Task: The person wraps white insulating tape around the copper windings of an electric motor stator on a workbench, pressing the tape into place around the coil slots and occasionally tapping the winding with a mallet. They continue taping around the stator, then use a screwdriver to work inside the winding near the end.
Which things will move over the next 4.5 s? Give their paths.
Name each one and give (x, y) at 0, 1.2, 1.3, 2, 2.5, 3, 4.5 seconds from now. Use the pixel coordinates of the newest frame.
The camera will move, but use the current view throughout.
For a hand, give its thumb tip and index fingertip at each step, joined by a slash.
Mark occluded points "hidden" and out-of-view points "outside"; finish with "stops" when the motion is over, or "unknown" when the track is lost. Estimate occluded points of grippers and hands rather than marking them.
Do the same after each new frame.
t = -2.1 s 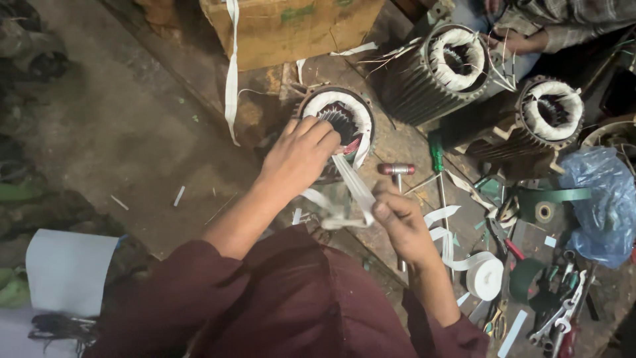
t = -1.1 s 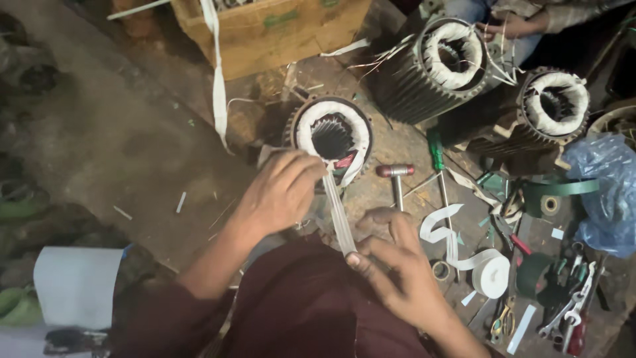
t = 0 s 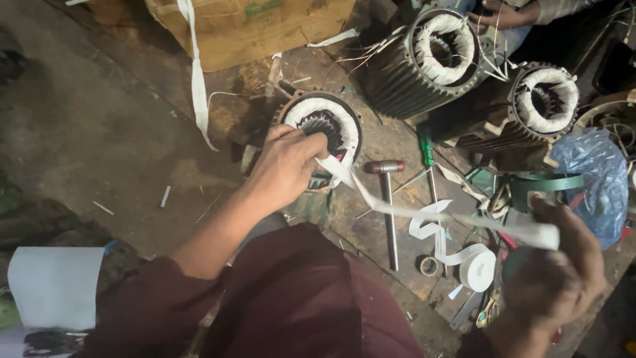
motor stator with white-taped windings: (318, 135) (312, 116) (312, 117) (299, 109) (310, 118) (313, 128) (312, 135)
strip of white insulating tape: (427, 216) (337, 155) (337, 161) (327, 154) (330, 122) (343, 143) (350, 233)
left hand: (311, 160)/(320, 156) (317, 177)/(321, 162) (318, 177)/(320, 166) (311, 156)/(317, 141) (315, 152)/(314, 144) (325, 149)/(321, 140) (326, 164)/(323, 150)
right hand: (537, 228)/(564, 209) (361, 141)/(350, 116) (357, 154)/(344, 127) (326, 145)/(322, 145) (331, 186)/(339, 171) (340, 186)/(355, 174) (369, 262)/(361, 240)

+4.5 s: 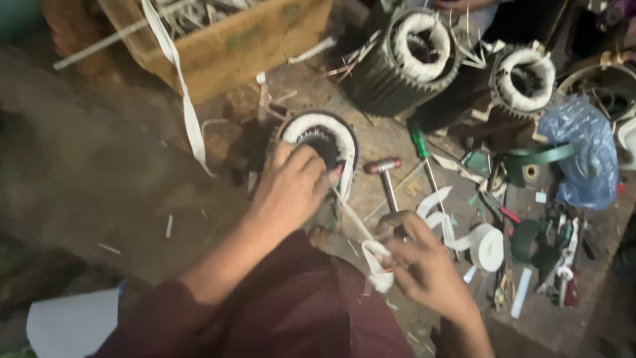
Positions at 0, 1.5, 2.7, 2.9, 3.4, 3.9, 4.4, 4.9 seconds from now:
motor stator with white-taped windings: (314, 151) (314, 153) (312, 144) (312, 145) (314, 170) (331, 169) stops
strip of white insulating tape: (366, 239) (361, 252) (349, 171) (363, 144) (345, 176) (370, 199) (386, 231) (370, 233)
left hand: (331, 176)/(326, 164) (333, 238)/(346, 218) (326, 183)/(324, 158) (330, 176)/(330, 170) (320, 208)/(320, 206) (325, 199)/(328, 195) (323, 204)/(326, 200) (321, 205)/(322, 204)
right hand: (388, 263)/(377, 243) (376, 255)/(382, 234) (355, 164)/(345, 149) (348, 134)/(346, 105) (341, 146)/(341, 127) (379, 213)/(389, 184) (444, 253)/(441, 233) (444, 268)/(449, 251)

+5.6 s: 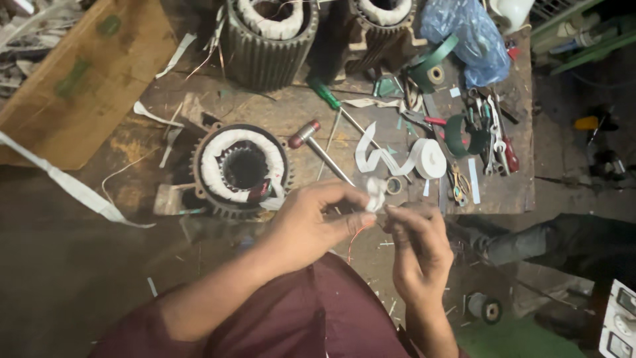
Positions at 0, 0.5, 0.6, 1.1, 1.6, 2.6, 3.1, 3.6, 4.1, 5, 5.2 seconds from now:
strip of white insulating tape: (374, 195) (437, 212) (444, 218) (424, 210) (430, 205) (489, 214) (288, 212) (269, 231) (275, 225) (262, 184) (271, 178)
copper wire threading needle: (353, 244) (363, 244) (375, 261) (409, 264) (439, 267) (362, 235) (335, 224) (293, 276) (305, 252) (270, 215) (271, 197)
left hand: (366, 221)/(361, 208) (378, 226)/(398, 214) (373, 220)/(403, 211) (365, 231)/(379, 218) (366, 226)/(383, 209) (438, 214)/(474, 197) (245, 207)/(242, 195) (253, 224)/(254, 208) (264, 242)/(268, 227) (252, 201)/(238, 179) (249, 194)/(244, 191)
right hand: (393, 224)/(390, 210) (392, 236)/(394, 231) (396, 236)/(399, 230) (419, 239)/(418, 229) (440, 245)/(440, 235) (607, 262)/(595, 262) (327, 220)/(330, 197) (278, 260)/(290, 244) (286, 224)/(276, 209) (273, 179)/(256, 166) (308, 163)/(304, 124)

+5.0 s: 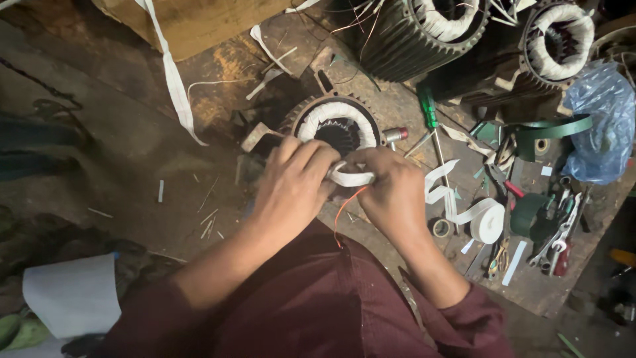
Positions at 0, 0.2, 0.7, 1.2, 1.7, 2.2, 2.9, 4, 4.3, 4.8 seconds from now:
motor stator with white-taped windings: (332, 137) (331, 139) (329, 136) (327, 138) (327, 138) (327, 138) (326, 139) (320, 131) (328, 134) (329, 143)
strip of white insulating tape: (350, 178) (365, 179) (360, 174) (350, 183) (349, 180) (350, 179) (350, 179) (343, 176) (344, 163) (347, 160)
copper wire threading needle: (340, 211) (349, 194) (370, 152) (361, 156) (358, 159) (358, 148) (362, 158) hidden hidden (344, 207)
left hand: (332, 189)/(332, 163) (334, 182)/(333, 178) (333, 180)/(334, 174) (332, 187)/(327, 189) (333, 190)/(331, 182) (330, 192)/(331, 182) (330, 191)/(331, 181) (329, 176)/(334, 161) (330, 171)/(331, 157) (342, 176)/(330, 159)
right hand: (360, 178)/(353, 158) (409, 185)/(429, 146) (409, 162)/(408, 147) (383, 175)/(370, 150) (379, 176)/(364, 153) (380, 165)/(367, 141) (385, 170)/(374, 153) (351, 164)/(337, 166) (337, 196)/(355, 175) (353, 241)/(351, 236)

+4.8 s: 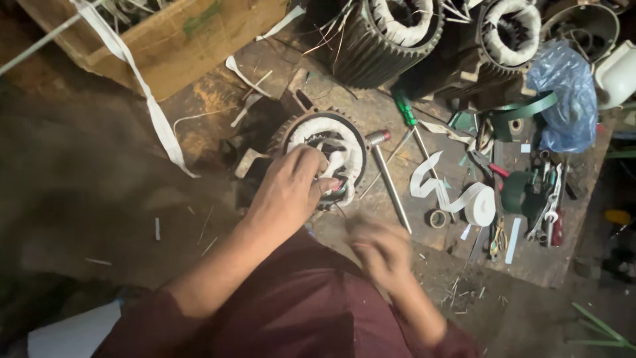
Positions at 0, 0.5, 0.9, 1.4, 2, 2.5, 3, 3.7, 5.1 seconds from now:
strip of white insulating tape: (338, 167) (336, 169) (368, 242) (380, 247) (353, 240) (324, 225) (322, 204) (318, 210) (304, 205)
red-tipped metal mallet: (384, 167) (384, 167) (384, 167) (384, 167) (384, 167) (381, 155) (396, 279) (378, 199) (421, 151)
copper wire threading needle: (343, 212) hidden hidden hidden outside hidden hidden hidden hidden
left hand: (336, 183)/(322, 169) (333, 187)/(324, 166) (333, 186)/(323, 169) (339, 198)/(327, 186) (341, 220)/(335, 203) (285, 196)/(308, 211) (291, 188)/(305, 197) (293, 195)/(302, 216) (248, 177)/(269, 179)
right hand: (356, 243)/(354, 238) (383, 252)/(413, 213) (482, 320)/(485, 294) (401, 269)/(374, 266) (351, 330)/(360, 321) (382, 179)/(389, 155) (388, 258)/(390, 232) (409, 218)/(388, 192) (419, 175)/(424, 151)

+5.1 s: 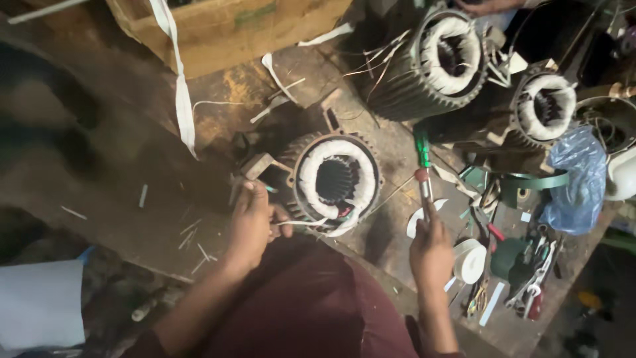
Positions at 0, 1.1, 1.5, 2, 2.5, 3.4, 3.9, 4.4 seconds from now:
strip of white insulating tape: (300, 223) (341, 283) (342, 295) (340, 281) (368, 254) (388, 250) (417, 246) (363, 228)
copper wire threading needle: hidden hidden hidden (408, 259) hidden hidden (477, 264) (426, 205)
left hand: (253, 181)/(273, 187) (321, 279)/(326, 269) (320, 279)/(336, 265) (312, 269)/(333, 255) (318, 249)/(333, 234) (329, 216)/(340, 215) stops
right hand: (419, 222)/(430, 200) (354, 326)/(354, 325) (348, 348)/(354, 329) (342, 262)/(342, 251) (358, 243)/(366, 238) (417, 266)/(418, 245) (489, 264)/(494, 264) (447, 228)/(445, 215)

